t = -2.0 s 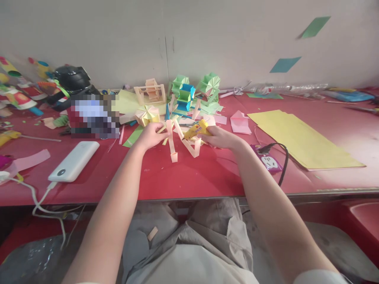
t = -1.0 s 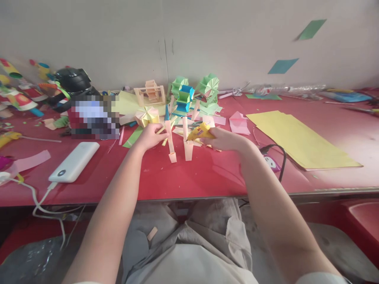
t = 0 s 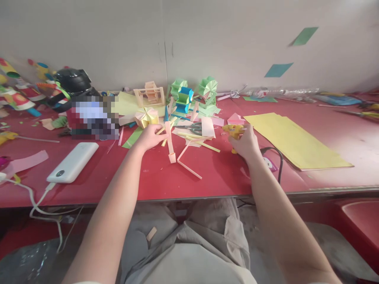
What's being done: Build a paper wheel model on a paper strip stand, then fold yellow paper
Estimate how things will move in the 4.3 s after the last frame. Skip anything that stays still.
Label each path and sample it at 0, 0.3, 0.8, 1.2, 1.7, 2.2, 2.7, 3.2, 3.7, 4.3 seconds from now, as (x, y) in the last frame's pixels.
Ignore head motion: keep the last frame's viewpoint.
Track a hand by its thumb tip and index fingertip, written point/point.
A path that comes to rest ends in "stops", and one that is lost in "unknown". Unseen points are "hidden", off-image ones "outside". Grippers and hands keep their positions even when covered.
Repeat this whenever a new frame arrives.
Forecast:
folded peach paper strip: (184, 151) (184, 151) (184, 151) (184, 151) (184, 151) (185, 146) (196, 147) (197, 146) (197, 143) (198, 152)
rolled yellow paper stick: (210, 147) (210, 147) (196, 136) (214, 139) (210, 135) (216, 105) (193, 117) (201, 116) (198, 114) (175, 141)
right hand: (229, 137)/(238, 127) (231, 130)/(233, 122) (206, 141)/(202, 140) (226, 142)/(226, 139) (212, 138)/(209, 137) (204, 117)/(208, 123) (193, 127)/(196, 129) (193, 125)/(194, 120) (199, 119)/(199, 130) (181, 139)/(177, 142)

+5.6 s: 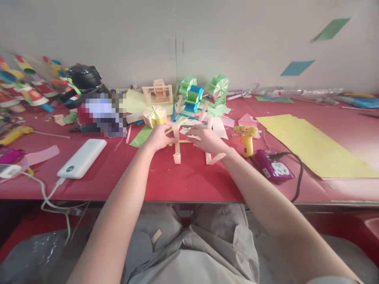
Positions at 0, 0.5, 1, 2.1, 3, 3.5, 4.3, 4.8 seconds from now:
right hand: (191, 136)/(185, 136) (211, 131)/(211, 131) (207, 132)/(212, 127) (208, 142)/(209, 131) (209, 143)/(208, 144) (209, 142)/(209, 145) (210, 142)/(207, 144) (208, 141)/(208, 140)

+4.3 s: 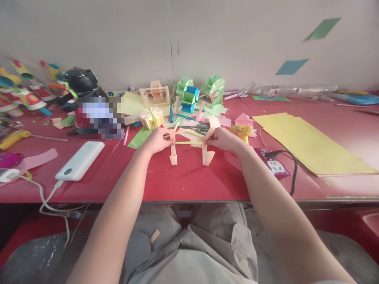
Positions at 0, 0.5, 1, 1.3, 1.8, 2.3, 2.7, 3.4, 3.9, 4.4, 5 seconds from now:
yellow hot glue gun: (242, 132) (242, 132) (242, 132) (242, 132) (242, 132) (218, 134) (197, 137) (192, 146) (193, 147) (222, 140) (231, 147)
rolled yellow paper stick: (168, 133) (167, 126) (172, 112) (161, 115) (158, 158) (168, 164) (173, 171) (170, 169) (171, 170) (159, 163) (205, 169)
left hand: (175, 142)/(175, 141) (177, 138)/(171, 134) (168, 117)/(167, 120) (166, 127)/(165, 136) (172, 171)/(169, 159) (173, 167)/(175, 162) (172, 167)/(176, 165) (174, 165)/(175, 166) (174, 165)/(175, 166) (172, 167)/(169, 156) (205, 169)/(203, 156)
right hand: (207, 142)/(204, 144) (204, 141)/(205, 140) (216, 116)/(214, 116) (226, 153)/(235, 159) (241, 145)/(251, 142) unknown

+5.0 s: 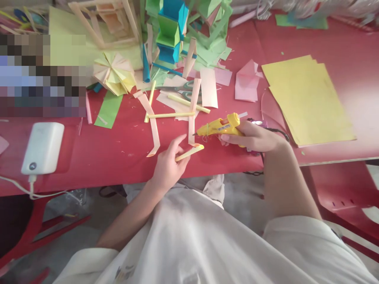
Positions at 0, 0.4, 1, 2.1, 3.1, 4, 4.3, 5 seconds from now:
yellow hot glue gun: (221, 126) (219, 128) (218, 132) (233, 106) stops
rolled yellow paper stick: (189, 152) (194, 162) (195, 162) (191, 172) (169, 128) (169, 141) (171, 141) (173, 142)
left hand: (190, 152)/(187, 137) (191, 154)/(196, 152) (192, 153)/(197, 152) (184, 178)/(181, 162) (138, 142)/(144, 132) (153, 147)/(154, 144) stops
right hand: (221, 137)/(226, 144) (219, 142)/(227, 146) (221, 143)/(231, 144) (221, 114)/(238, 100) (188, 128)/(186, 129) (186, 140)/(180, 140) (192, 136)/(185, 138) (198, 144)/(193, 140)

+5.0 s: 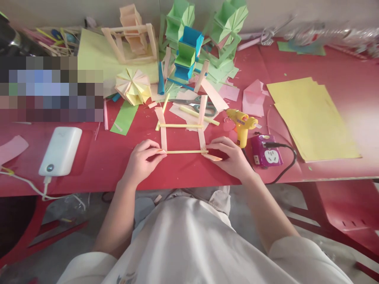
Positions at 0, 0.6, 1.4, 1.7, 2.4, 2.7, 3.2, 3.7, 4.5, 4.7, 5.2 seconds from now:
yellow hot glue gun: (242, 123) (242, 123) (242, 123) (242, 123) (242, 123) (242, 123) (241, 121) (223, 120) (225, 120) (228, 122) (250, 117)
left hand: (165, 154)/(166, 155) (164, 154)/(164, 155) (164, 153)/(164, 156) (164, 153)/(165, 155) (165, 151)/(164, 154) (148, 149)/(151, 146) (167, 125)/(162, 121) (162, 119)/(160, 121) stops
right hand: (208, 155)/(204, 150) (207, 152)/(203, 154) (205, 151)/(202, 152) (206, 150)/(202, 152) (205, 149)/(201, 151) (228, 153)/(226, 154) (234, 129)/(238, 129) (218, 130)/(234, 136) (219, 131)/(235, 137) (222, 133)/(235, 138) (237, 126)/(243, 126)

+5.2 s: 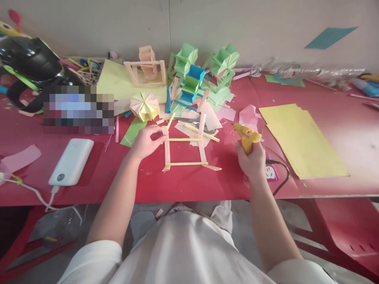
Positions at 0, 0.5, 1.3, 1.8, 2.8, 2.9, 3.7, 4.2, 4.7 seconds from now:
right hand: (235, 144)/(241, 143) (237, 145)/(267, 130) (204, 141)/(201, 127) (202, 140)/(199, 141) (202, 139)/(198, 143) (203, 138)/(198, 142) (203, 139)/(198, 142) (203, 140)/(197, 141) (215, 133)/(212, 138)

